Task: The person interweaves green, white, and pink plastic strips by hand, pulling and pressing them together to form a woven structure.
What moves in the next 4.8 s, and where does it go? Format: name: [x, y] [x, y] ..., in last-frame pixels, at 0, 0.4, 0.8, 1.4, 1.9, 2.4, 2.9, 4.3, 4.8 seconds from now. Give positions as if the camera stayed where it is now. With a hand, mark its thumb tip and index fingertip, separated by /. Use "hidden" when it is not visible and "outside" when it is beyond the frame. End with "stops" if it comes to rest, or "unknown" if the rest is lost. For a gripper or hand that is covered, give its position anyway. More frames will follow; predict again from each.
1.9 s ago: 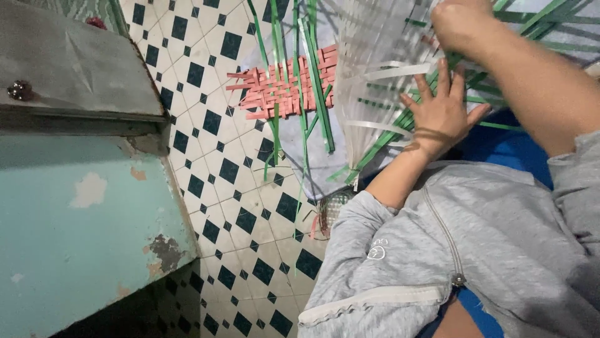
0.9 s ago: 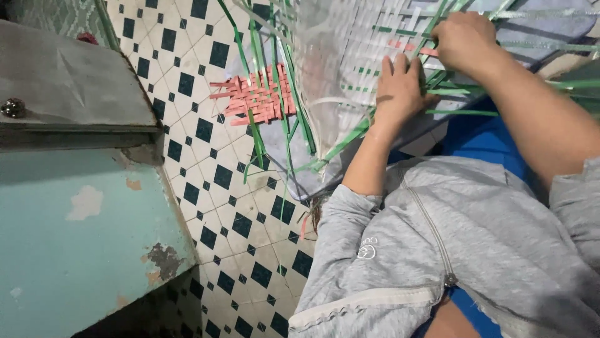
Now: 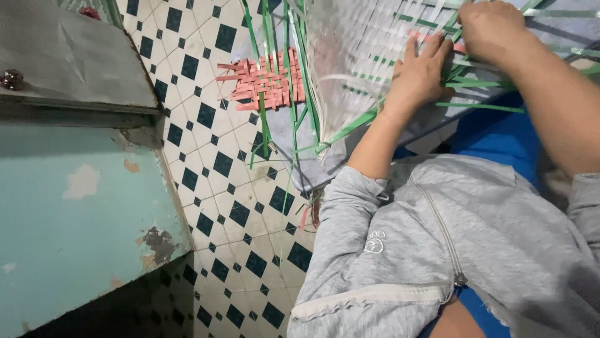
left hand: [446, 94]/[449, 39] [420, 66]/[429, 35] [423, 40]/[421, 34] [431, 40]/[426, 40] [434, 34]/[428, 37] [437, 33]/[437, 30] [435, 40]/[433, 34] [428, 45]/[430, 35] [427, 34]/[423, 25]
right hand: [468, 37]/[467, 21] [464, 41]/[471, 30] [463, 40]/[463, 32] [467, 45]/[462, 34] [464, 35]/[463, 32] [470, 31]/[467, 29] [468, 28]/[465, 27] [466, 30]/[458, 27] [459, 35]/[455, 31]

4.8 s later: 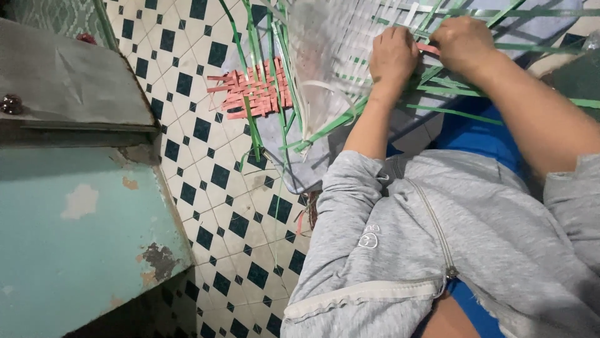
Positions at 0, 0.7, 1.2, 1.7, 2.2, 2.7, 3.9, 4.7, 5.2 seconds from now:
white and green woven plastic strip panel: [370, 50] [374, 52] [375, 51] [372, 55] [372, 54] [370, 50] [379, 36] [378, 32] [384, 49]
left hand: [409, 42]/[405, 33] [417, 37]/[406, 43] [417, 89]/[407, 67] [431, 101]/[414, 77] [432, 104]/[417, 79] [423, 104]/[408, 71] [429, 57]/[403, 32] [416, 51]/[404, 38] [430, 66]/[409, 30]
right hand: [439, 42]/[435, 38] [436, 51]/[436, 40] [442, 57]/[440, 43] [429, 40]/[424, 27] [429, 35]/[422, 32] [435, 35]/[429, 26] [429, 27]/[413, 28] [422, 27]/[411, 26] unknown

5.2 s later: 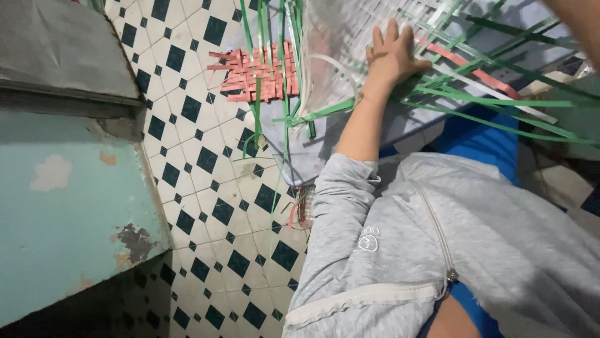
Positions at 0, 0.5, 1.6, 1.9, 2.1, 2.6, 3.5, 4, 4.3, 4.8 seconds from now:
white and green woven plastic strip panel: [384, 45] [383, 46] [383, 52] [375, 50] [374, 51] [373, 51] [379, 53] stops
left hand: [428, 67]/[411, 28] [424, 92]/[413, 40] [415, 88]/[414, 49] [418, 85]/[407, 41] [416, 81]/[406, 44] [420, 116]/[413, 63] [401, 111]/[404, 69] [402, 110]/[407, 73] [410, 96]/[405, 80] [425, 89]/[411, 44]

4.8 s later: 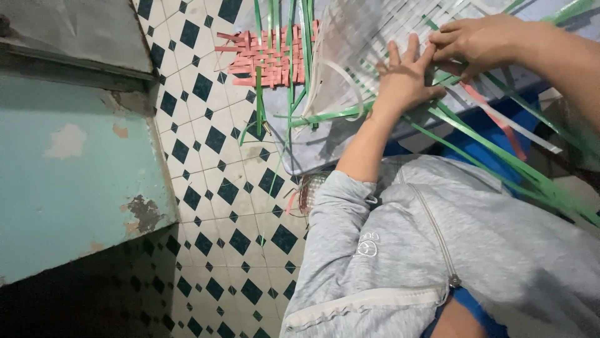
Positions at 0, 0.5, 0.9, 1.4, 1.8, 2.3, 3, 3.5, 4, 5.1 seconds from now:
white and green woven plastic strip panel: [398, 50] [398, 48] [400, 48] [405, 47] [399, 48] [397, 45] [395, 50] [399, 51] [404, 46] [416, 25]
left hand: [441, 92]/[432, 44] [446, 87]/[432, 44] [448, 87]/[432, 43] [449, 85]/[436, 43] [444, 88]/[432, 44] [443, 84]/[432, 44] [442, 91]/[429, 46] [445, 93]/[434, 48] [441, 85]/[434, 50] [450, 68]/[428, 51]
right hand: [472, 83]/[436, 54] [476, 79]/[443, 56] [471, 78]/[440, 57] [554, 36]/[528, 21] [522, 39]/[513, 32] [517, 39]/[507, 33] [458, 60]/[446, 52] [458, 68]/[452, 57] [483, 79]/[447, 51] [474, 70]/[438, 53]

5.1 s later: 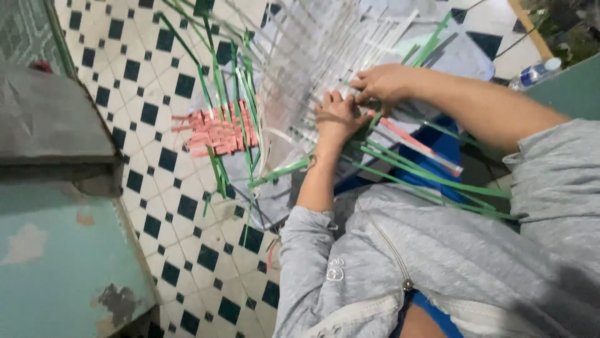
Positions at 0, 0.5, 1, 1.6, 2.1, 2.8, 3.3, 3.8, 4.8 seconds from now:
white and green woven plastic strip panel: [336, 86] [323, 91] [323, 108] [321, 109] [326, 108] [324, 105] [323, 104] [324, 96] [326, 93]
left hand: [371, 115]/[351, 104] [342, 117]/[340, 112] [338, 121]/[337, 115] [350, 113]/[347, 108] [353, 113]/[349, 111] [355, 113]/[350, 111] [358, 113]/[350, 111] [360, 113]/[352, 108] [364, 110]/[354, 102]
right hand: [390, 114]/[359, 104] [386, 115]/[357, 101] [389, 119]/[375, 111] [381, 117]/[371, 106] [400, 87]/[387, 74] [390, 98]/[385, 93] [392, 95]/[388, 95] [396, 103]/[388, 99] [396, 108]/[386, 96]

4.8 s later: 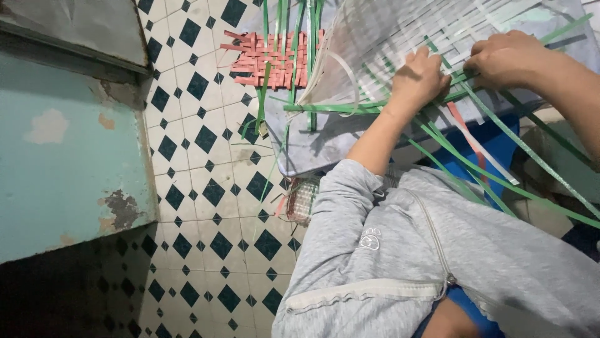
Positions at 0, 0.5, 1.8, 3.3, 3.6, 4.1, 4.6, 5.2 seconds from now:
white and green woven plastic strip panel: [407, 47] [408, 47] [407, 45] [402, 63] [402, 64] [402, 63] [397, 66] [394, 71]
left hand: [443, 76]/[435, 65] [444, 76]/[434, 65] [439, 75]/[434, 65] [446, 82]/[436, 58] [449, 85]/[435, 67] [447, 114]/[437, 66] [416, 120]/[429, 63] [419, 114]/[429, 65]
right hand: [482, 83]/[474, 67] [486, 77]/[477, 67] [487, 79]/[478, 63] [475, 79]/[461, 54] [476, 80]/[459, 60] [488, 99]/[454, 58] [488, 97]/[457, 60] [476, 93]/[451, 58]

